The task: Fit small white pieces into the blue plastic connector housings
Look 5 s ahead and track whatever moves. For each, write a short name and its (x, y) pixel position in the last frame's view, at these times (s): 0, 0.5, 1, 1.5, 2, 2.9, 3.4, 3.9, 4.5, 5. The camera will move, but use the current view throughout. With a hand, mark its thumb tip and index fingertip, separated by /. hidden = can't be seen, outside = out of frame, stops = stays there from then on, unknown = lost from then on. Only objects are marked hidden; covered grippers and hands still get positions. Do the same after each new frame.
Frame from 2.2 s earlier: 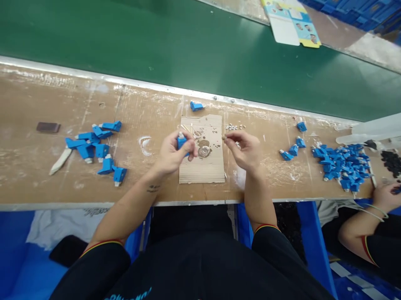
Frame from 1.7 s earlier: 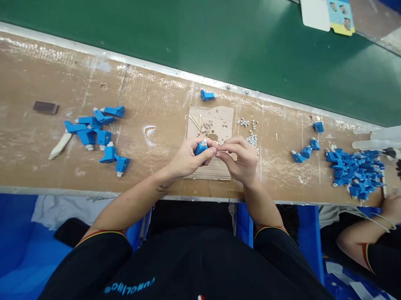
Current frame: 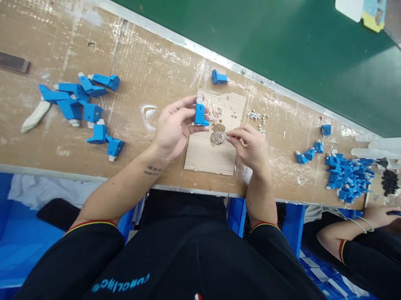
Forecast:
blue plastic connector housing: (200, 114) (225, 144) (225, 145) (224, 146) (224, 145) (222, 154) (221, 151) (302, 148) (308, 153) (308, 153)
blue plastic connector housing: (107, 82) (107, 82) (107, 82) (107, 82) (107, 82) (107, 82) (107, 82) (100, 80) (150, 57) (177, 100)
small white plastic piece: (226, 137) (239, 139) (233, 142) (231, 141) (231, 141) hidden hidden hidden hidden hidden
left hand: (198, 108)/(205, 100) (233, 142)/(226, 131) (234, 142)/(226, 133) (233, 143)/(225, 134) (233, 143)/(226, 133) (237, 154)/(220, 133) (239, 152)/(215, 137) (111, 84)/(104, 67) (157, 57)/(148, 61) (198, 106)/(166, 100)
right hand: (228, 136)/(225, 137) (239, 141)/(235, 139) (232, 143)/(228, 140) (230, 142)/(228, 141) (229, 143)/(228, 140) (227, 158)/(224, 144) (225, 153)/(222, 143) (304, 148)/(305, 144) (284, 128)/(279, 124) (265, 127)/(258, 127)

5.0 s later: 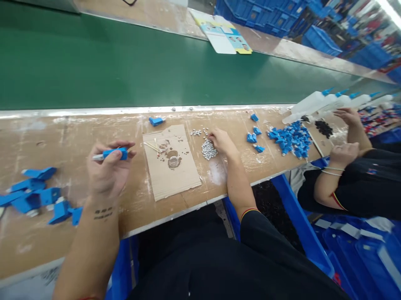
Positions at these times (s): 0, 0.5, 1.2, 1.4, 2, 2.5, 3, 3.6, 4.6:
blue plastic connector housing: (115, 154) (127, 161) (143, 171) (144, 172) (145, 173) (129, 162) (129, 159) (128, 159) (162, 166)
small white plastic piece: hidden (166, 164) (165, 166) (166, 166) (165, 170) (180, 156) (179, 159) (178, 160) (168, 161)
right hand: (211, 136)/(207, 139) (165, 164)/(159, 164) (165, 167)/(158, 167) (165, 167)/(162, 168) (164, 171)/(162, 171) (180, 157)/(179, 159) (179, 158)/(179, 160) (179, 158)/(179, 160) (168, 162)/(166, 162)

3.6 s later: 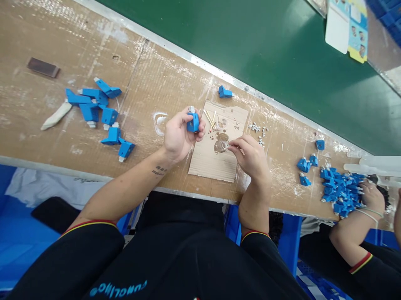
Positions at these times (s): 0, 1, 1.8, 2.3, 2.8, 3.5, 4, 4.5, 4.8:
blue plastic connector housing: (193, 122) (225, 150) (225, 150) (223, 153) (226, 160) (295, 162) stops
blue plastic connector housing: (113, 135) (113, 135) (113, 135) (113, 135) (113, 135) (113, 135) (104, 133) (135, 111) (223, 122)
left hand: (196, 111)/(196, 118) (233, 153)/(229, 147) (232, 152)/(227, 146) (235, 164)/(228, 153) (230, 161)/(211, 142) (121, 135)/(124, 129) (114, 137)/(110, 136) (160, 140)/(125, 112) (232, 143)/(219, 120)
right hand: (228, 145)/(227, 147) (232, 149)/(231, 148) (229, 147)/(228, 146) (225, 153)/(225, 156) (226, 168)/(225, 152) (294, 159)/(299, 160) (296, 149)/(295, 144) (258, 150)/(251, 149) (260, 151)/(254, 150)

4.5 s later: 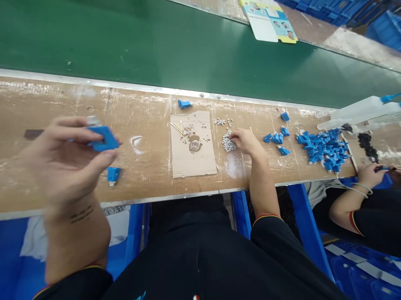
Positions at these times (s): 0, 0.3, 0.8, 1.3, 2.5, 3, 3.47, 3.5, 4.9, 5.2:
blue plastic connector housing: (102, 138) (173, 125) (180, 141) (184, 142) (165, 133) (166, 133) (183, 139) (185, 140) (192, 144) (191, 144)
left hand: (128, 153)/(96, 142) (185, 137)/(172, 125) (187, 143)/(187, 141) (192, 142)/(196, 144) (167, 130)/(164, 128) (168, 131)/(164, 128) (188, 140)/(183, 121) (191, 141)/(186, 121) (192, 142)/(193, 133) (193, 143)/(192, 133)
right hand: (233, 140)/(228, 141) (234, 140)/(230, 141) (201, 134)/(195, 138) (193, 141)/(188, 140) (200, 142)/(197, 144) (200, 143)/(198, 145) (205, 136)/(202, 136) (205, 136)/(202, 136) (197, 141)/(194, 140) (196, 141)/(193, 139)

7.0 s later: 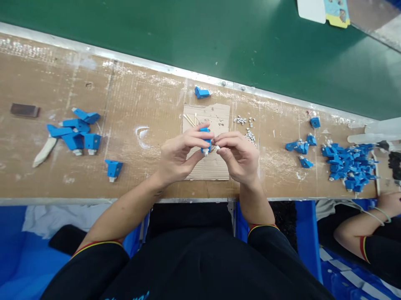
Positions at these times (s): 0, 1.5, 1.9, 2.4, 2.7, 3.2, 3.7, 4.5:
blue plastic connector housing: (206, 140) (214, 162) (223, 143) (299, 147) hidden hidden hidden hidden
blue plastic connector housing: (86, 117) (86, 117) (86, 117) (86, 117) (93, 111) (174, 114) (176, 142) (187, 152)
small white plastic piece: hidden hidden hidden hidden hidden hidden (231, 136) (211, 151)
left hand: (212, 155)/(210, 152) (211, 182)/(203, 155) (220, 153)/(207, 144) unknown
right hand: (217, 148)/(212, 148) (212, 167)/(209, 160) (225, 147)/(226, 138) (292, 138)/(300, 143) (258, 131)/(254, 128) (239, 143)/(235, 146) (237, 138)/(234, 134) (207, 156)/(208, 155)

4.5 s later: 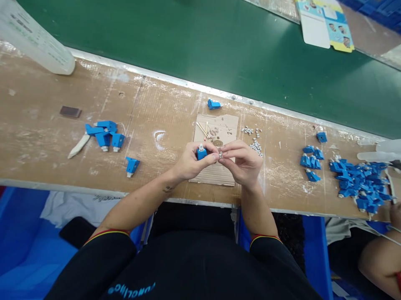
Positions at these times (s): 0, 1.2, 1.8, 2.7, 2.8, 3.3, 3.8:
blue plastic connector housing: (201, 153) (205, 156) (187, 133) (190, 132) (190, 133) (203, 140) (218, 153)
small white plastic piece: (221, 155) (228, 152) (222, 150) (221, 150) (221, 150) (236, 148) (225, 150)
left hand: (224, 155)/(215, 160) (207, 137)/(211, 151) (197, 117)/(193, 127) (200, 124)/(197, 124) (199, 126)/(198, 124) (212, 142)/(209, 134) (222, 159)/(220, 148)
right hand: (217, 159)/(219, 158) (227, 156)/(225, 153) (222, 149)/(220, 151) (223, 149)/(220, 151) (222, 149)/(220, 151) (233, 147)/(229, 146) (225, 150)/(220, 148)

